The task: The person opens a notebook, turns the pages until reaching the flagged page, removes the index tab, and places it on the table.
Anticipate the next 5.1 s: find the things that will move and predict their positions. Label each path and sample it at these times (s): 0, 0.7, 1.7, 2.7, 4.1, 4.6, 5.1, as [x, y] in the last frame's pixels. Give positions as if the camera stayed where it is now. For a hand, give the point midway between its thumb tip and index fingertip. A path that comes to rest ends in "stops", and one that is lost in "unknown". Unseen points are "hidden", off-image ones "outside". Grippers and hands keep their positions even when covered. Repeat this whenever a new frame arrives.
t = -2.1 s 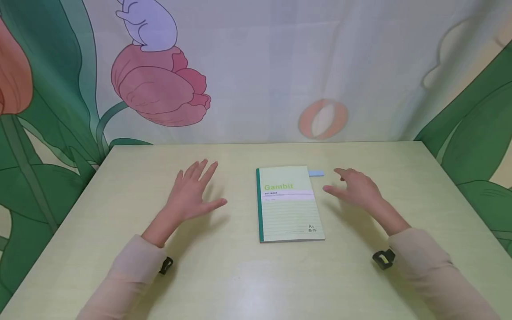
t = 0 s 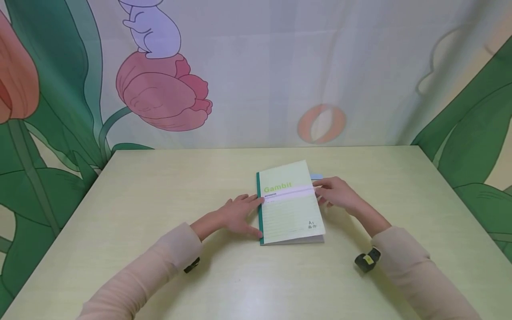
light green lined notebook: [289, 204] [287, 203] [283, 208] [267, 206] [258, 210] stops
left hand: [264, 211] [270, 199] [255, 174] [222, 184] [209, 213] [210, 214] [212, 208]
right hand: [309, 186] [296, 169] [262, 178] [280, 183] [285, 203] [276, 201] [263, 200]

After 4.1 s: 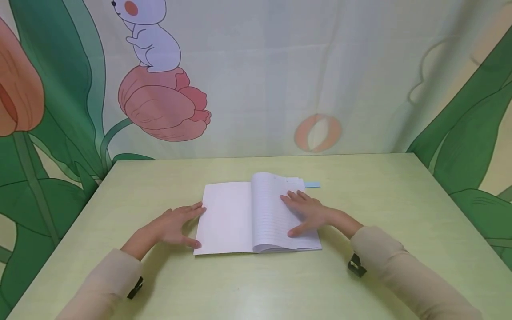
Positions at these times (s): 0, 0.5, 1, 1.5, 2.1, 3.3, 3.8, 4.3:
left hand: [208, 220] [209, 221] [211, 215] [211, 206] [212, 208] [210, 223] unknown
right hand: [283, 210] [274, 207] [261, 207] [250, 214] [247, 229] [288, 190] stops

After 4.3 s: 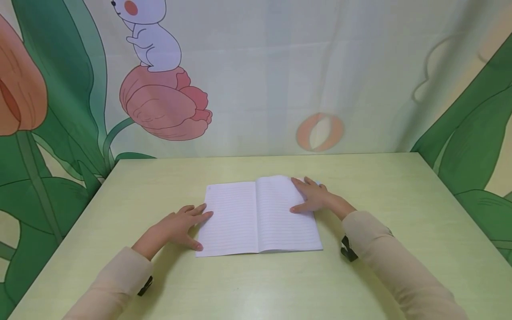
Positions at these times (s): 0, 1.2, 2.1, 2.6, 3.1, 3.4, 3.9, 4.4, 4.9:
left hand: [211, 224] [211, 225] [213, 205] [214, 203] [213, 221] stops
right hand: [289, 190] [280, 178] [249, 191] [240, 203] [250, 197] [267, 190] [289, 189] unknown

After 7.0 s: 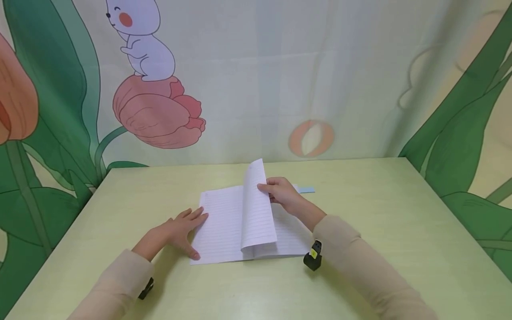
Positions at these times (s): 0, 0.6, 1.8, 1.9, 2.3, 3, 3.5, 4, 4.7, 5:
right hand: [257, 186] [238, 193] [242, 196] [248, 193] [272, 186] [286, 192] [287, 193] [286, 193] [278, 195] [274, 194]

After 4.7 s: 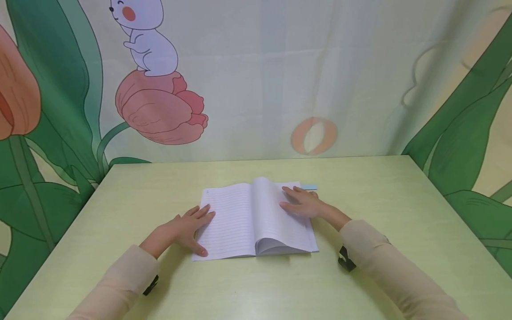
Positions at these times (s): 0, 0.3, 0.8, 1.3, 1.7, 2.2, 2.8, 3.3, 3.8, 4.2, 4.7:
right hand: [281, 192] [276, 192] [269, 190] [259, 191] [249, 194] [240, 203] [257, 204] [280, 197] [290, 191] [289, 192] [282, 194]

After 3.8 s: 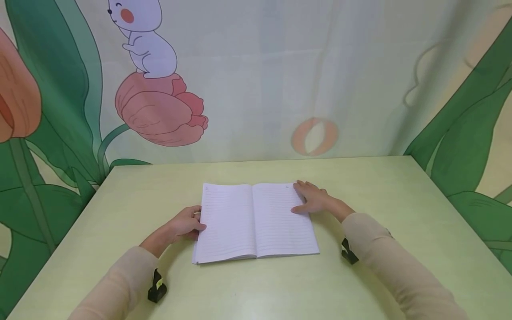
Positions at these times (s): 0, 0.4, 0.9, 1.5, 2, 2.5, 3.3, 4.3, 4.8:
right hand: [291, 192] [289, 193] [282, 195] [273, 195] [266, 194] [256, 194] [243, 208] [277, 198] [286, 194]

